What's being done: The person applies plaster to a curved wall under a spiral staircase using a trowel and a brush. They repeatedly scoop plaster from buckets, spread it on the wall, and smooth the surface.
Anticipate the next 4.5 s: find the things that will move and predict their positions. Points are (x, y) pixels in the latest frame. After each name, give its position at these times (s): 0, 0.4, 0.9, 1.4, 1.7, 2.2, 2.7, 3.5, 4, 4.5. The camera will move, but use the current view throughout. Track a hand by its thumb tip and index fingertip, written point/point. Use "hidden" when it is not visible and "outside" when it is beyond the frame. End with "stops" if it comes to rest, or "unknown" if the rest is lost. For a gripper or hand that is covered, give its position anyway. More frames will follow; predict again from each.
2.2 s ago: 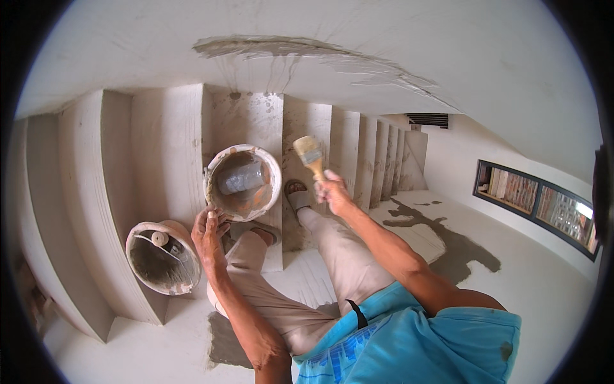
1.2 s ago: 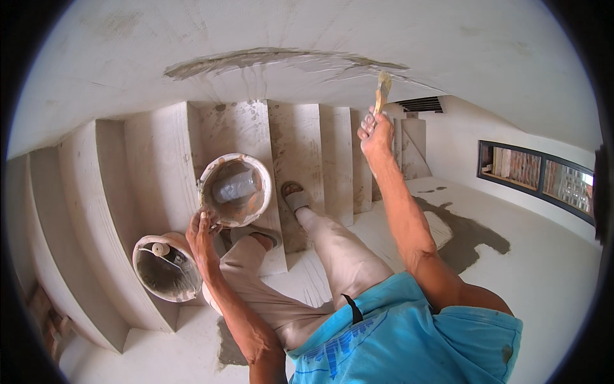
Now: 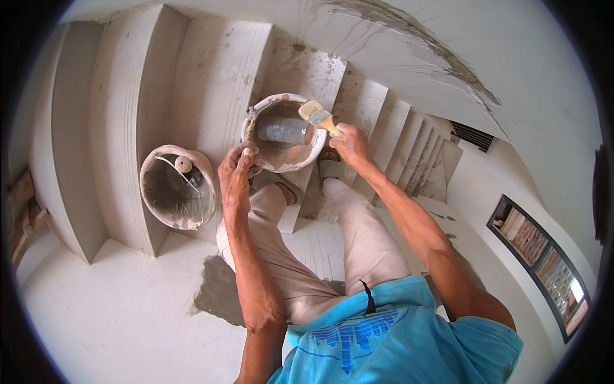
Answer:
wooden-handled paintbrush: (319, 117) (292, 117) (293, 116) (397, 77) (474, 99) (335, 30) (422, 70) (291, 115) (304, 115) (314, 81)
white water bucket with twisted rope handle: (285, 132) (277, 131) (277, 130) (282, 132) (285, 132) (285, 132) (278, 133) (263, 136) stops
left hand: (248, 149)/(251, 145) (247, 163)/(251, 157) (244, 164)/(248, 158) (245, 152)/(249, 148) (249, 147)/(253, 143) (251, 144)/(255, 141) (240, 150)/(245, 145) (237, 162)/(243, 156) (237, 165)/(243, 157) (235, 158)/(241, 151)
right hand: (332, 139)/(337, 132) (303, 121)/(305, 118) (309, 126)/(313, 128) (405, 107)/(408, 114) (466, 122)/(466, 126) (341, 62)/(342, 64) (406, 88)/(403, 91) (311, 124)/(309, 118) (325, 128)/(325, 127) (335, 113)/(327, 111)

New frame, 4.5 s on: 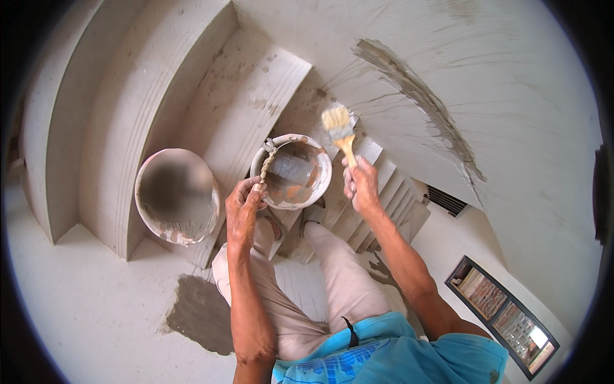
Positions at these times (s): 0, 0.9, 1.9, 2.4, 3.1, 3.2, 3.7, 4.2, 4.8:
wooden-handled paintbrush: (342, 133) (422, 118) (396, 100) (426, 125) (349, 172) (325, 167) (301, 156) (358, 189) (459, 191)
white water bucket with twisted rope handle: (292, 172) (296, 172) (301, 174) (304, 174) (302, 173) (301, 173) (307, 170) (312, 173) (314, 176)
left hand: (259, 186)/(261, 180) (261, 182)/(262, 176) (271, 181)/(270, 176) (269, 181)/(270, 176) (268, 181)/(267, 177) (268, 182)/(266, 178) (264, 188)/(263, 182) (272, 177)/(270, 173) (279, 167)/(277, 164)
right hand: (353, 168)/(345, 163) (419, 147)/(410, 141) (406, 127)/(399, 124) (431, 154)/(424, 149) (365, 196)/(359, 192) (343, 187)/(342, 183) (311, 167)/(310, 163) (364, 212)/(358, 208) (450, 197)/(449, 192)

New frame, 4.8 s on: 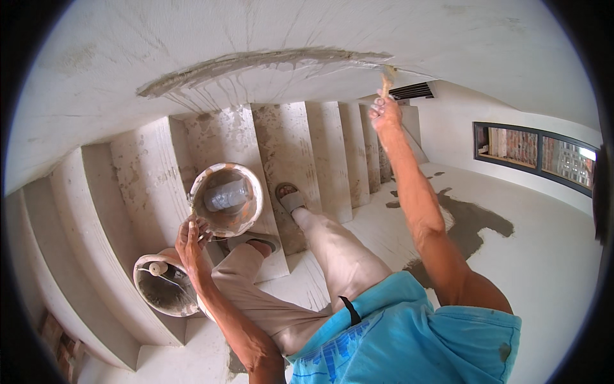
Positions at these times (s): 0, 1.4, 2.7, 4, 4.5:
wooden-handled paintbrush: (387, 83) (341, 84) (236, 177) (329, 93) (330, 92)
white water bucket with twisted rope handle: (226, 200) (222, 200) (213, 204) (221, 201) (221, 200)
left hand: (191, 222)/(195, 216) (189, 226)/(193, 220) (187, 242)/(191, 233) (185, 223)/(190, 217) (186, 221)/(191, 216)
right hand: (382, 97)/(378, 92) (339, 109)/(330, 104) (254, 177)/(252, 173) (345, 103)/(336, 104) (344, 104)/(339, 103)

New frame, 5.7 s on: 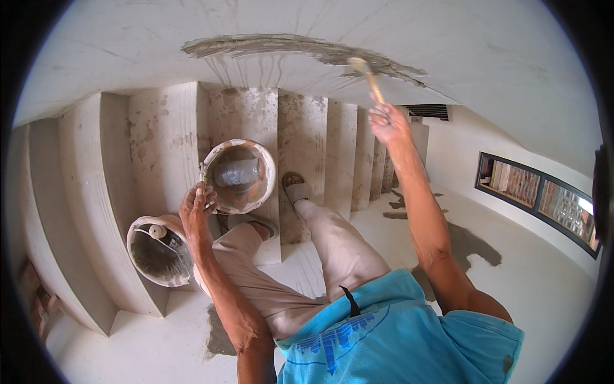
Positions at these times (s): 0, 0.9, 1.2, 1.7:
wooden-handled paintbrush: (369, 79) (330, 130) (256, 163) (245, 155)
left hand: (199, 188)/(205, 184) (204, 189)/(207, 184) (198, 195)/(204, 190) (195, 206)/(199, 199)
right hand: (385, 102)/(371, 94) (352, 155)/(343, 147) (282, 165)/(277, 160) (254, 159)/(254, 155)

